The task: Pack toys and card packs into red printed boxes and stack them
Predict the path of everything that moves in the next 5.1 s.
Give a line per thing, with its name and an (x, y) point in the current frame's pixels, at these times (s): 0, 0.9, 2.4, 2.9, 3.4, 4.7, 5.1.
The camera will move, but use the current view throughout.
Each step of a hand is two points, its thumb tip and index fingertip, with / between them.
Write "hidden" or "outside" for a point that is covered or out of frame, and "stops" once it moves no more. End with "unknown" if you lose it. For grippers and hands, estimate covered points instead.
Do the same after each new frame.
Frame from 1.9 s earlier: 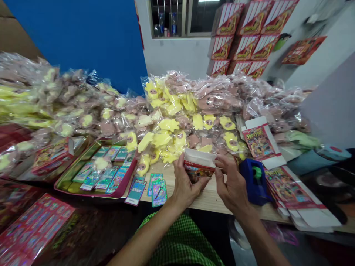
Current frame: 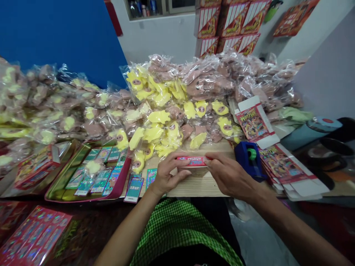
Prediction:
red printed box: (192, 162) (211, 159) (187, 153) hidden hidden (34, 163) (34, 163)
red printed box: (255, 123) (255, 123) (255, 123) (255, 123) (255, 123) (186, 191) (184, 174)
left hand: (187, 169)/(191, 164) (212, 167)/(218, 164) (184, 149)/(181, 139) unknown
right hand: (213, 168)/(205, 170) (260, 174)/(261, 184) unknown

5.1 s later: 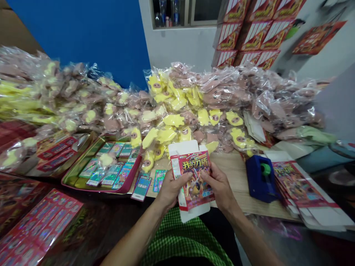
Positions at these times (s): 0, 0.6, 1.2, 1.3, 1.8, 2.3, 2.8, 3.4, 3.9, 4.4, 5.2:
red printed box: (194, 180) (192, 213) (186, 223) (185, 224) (180, 230) (185, 230) (213, 168) (214, 168) (215, 168) (210, 169) (209, 179)
left hand: (193, 174)/(193, 168) (185, 193)/(181, 181) (177, 196)/(173, 198) (177, 194)/(174, 192) (173, 203)/(178, 205) (187, 214)/(190, 206) (207, 171)/(213, 168) (210, 174)/(214, 171) (210, 176)/(213, 172) (212, 175)/(216, 169) (201, 177)/(200, 171)
right hand: (201, 171)/(197, 168) (205, 195)/(200, 187) (200, 197)/(199, 204) (199, 192)/(197, 198) (195, 210)/(192, 214) (201, 215)/(194, 215) (273, 188)/(271, 191) (269, 202)/(270, 210) (226, 181)/(222, 159) (213, 174)/(222, 153) (232, 162)/(227, 158)

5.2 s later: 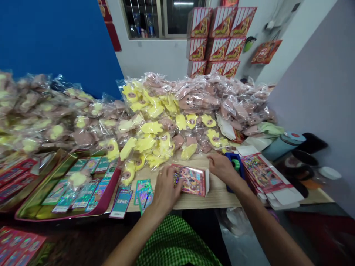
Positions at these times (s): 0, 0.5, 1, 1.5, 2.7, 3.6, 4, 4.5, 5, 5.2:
red printed box: (190, 180) (188, 180) (192, 163) (192, 180) (185, 170) (197, 171) (199, 172) (195, 176) stops
bagged pink toy: (204, 145) (202, 146) (221, 127) (213, 144) (201, 164) hidden hidden hidden hidden hidden
printed trading card: hidden hidden hidden hidden hidden (116, 202) (116, 202) (116, 202) (118, 201) (143, 182)
printed trading card: hidden hidden hidden hidden hidden (142, 201) (142, 201) (142, 201) (141, 200) (157, 174)
left hand: (181, 180)/(180, 174) (193, 197)/(192, 177) (196, 180)/(195, 154) (201, 198)/(194, 169) (192, 187)/(177, 155) (210, 186)/(186, 154) (196, 185)/(186, 167) (111, 221)/(127, 203) (114, 208)/(123, 200) (135, 181)/(138, 182)
right hand: (209, 161)/(205, 158) (204, 150)/(209, 150) (225, 120)/(226, 125) (217, 138)/(220, 137) (225, 161)/(215, 157) (210, 175)/(199, 167) unknown

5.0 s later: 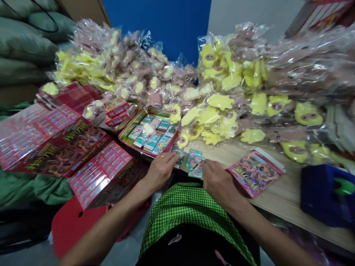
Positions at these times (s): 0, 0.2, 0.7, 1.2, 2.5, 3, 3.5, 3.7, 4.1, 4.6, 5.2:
red printed box: (255, 172) (255, 172) (264, 169) (249, 150) (256, 158) (262, 156) (254, 157) (257, 158) (291, 165) (292, 166) (287, 166)
printed trading card: (177, 157) (209, 150) (329, 155) hidden hidden hidden hidden hidden hidden hidden hidden
printed trading card: (196, 166) (226, 149) outside hidden hidden hidden hidden hidden hidden hidden hidden
left hand: (174, 161)/(181, 157) (201, 147)/(202, 148) (275, 184)/(269, 145) (264, 168)/(235, 132) (245, 144)/(246, 141) (257, 157)/(254, 147) (256, 164)/(265, 159) (254, 164)/(265, 161) (284, 169)/(292, 168) (292, 173)/(292, 174) (291, 171)/(299, 162)
right hand: (209, 169)/(202, 170) (234, 150)/(230, 157) outside (304, 160)/(305, 138) (284, 162)/(277, 159) (287, 164)/(281, 159) (287, 172)/(274, 166) (293, 175)/(276, 167) outside/(353, 218) (346, 214)/(341, 227) (308, 172)/(300, 147)

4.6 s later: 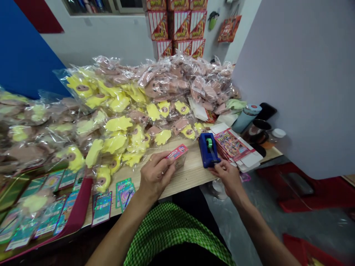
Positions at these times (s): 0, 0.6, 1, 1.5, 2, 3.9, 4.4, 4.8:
red printed box: (176, 154) (175, 156) (176, 155) (177, 153) (178, 156) outside stops
red printed box: (233, 145) (233, 145) (233, 145) (233, 145) (233, 145) hidden (156, 191) (152, 178)
left hand: (173, 163)/(174, 163) (172, 162)/(170, 154) (173, 163)/(176, 157) (175, 163)/(174, 156) (172, 163)/(174, 157) (145, 188)/(133, 170) (148, 225)/(155, 174) (145, 181)/(146, 162)
right hand: (213, 161)/(217, 169) (175, 158)/(175, 139) (173, 159)/(180, 139) (184, 166)/(187, 147) (173, 160)/(177, 142) unknown

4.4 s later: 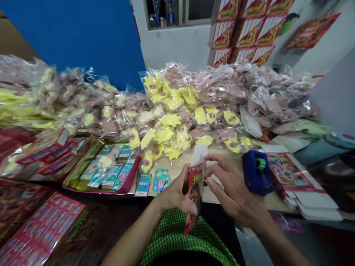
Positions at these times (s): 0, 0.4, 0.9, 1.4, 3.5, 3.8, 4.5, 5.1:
red printed box: (195, 191) (193, 177) (201, 192) (196, 214) (219, 163) (215, 160) (215, 160) (212, 163)
left hand: (202, 219)/(202, 175) (197, 178)/(193, 160) (199, 183)/(195, 177) (184, 186)/(183, 189) (208, 169)/(215, 165) (208, 168)/(213, 165) (209, 168)/(215, 164) (207, 151)/(205, 152)
right hand: (211, 177)/(204, 179) (213, 171)/(206, 155) (211, 174)/(206, 169) (207, 186)/(206, 193) unknown

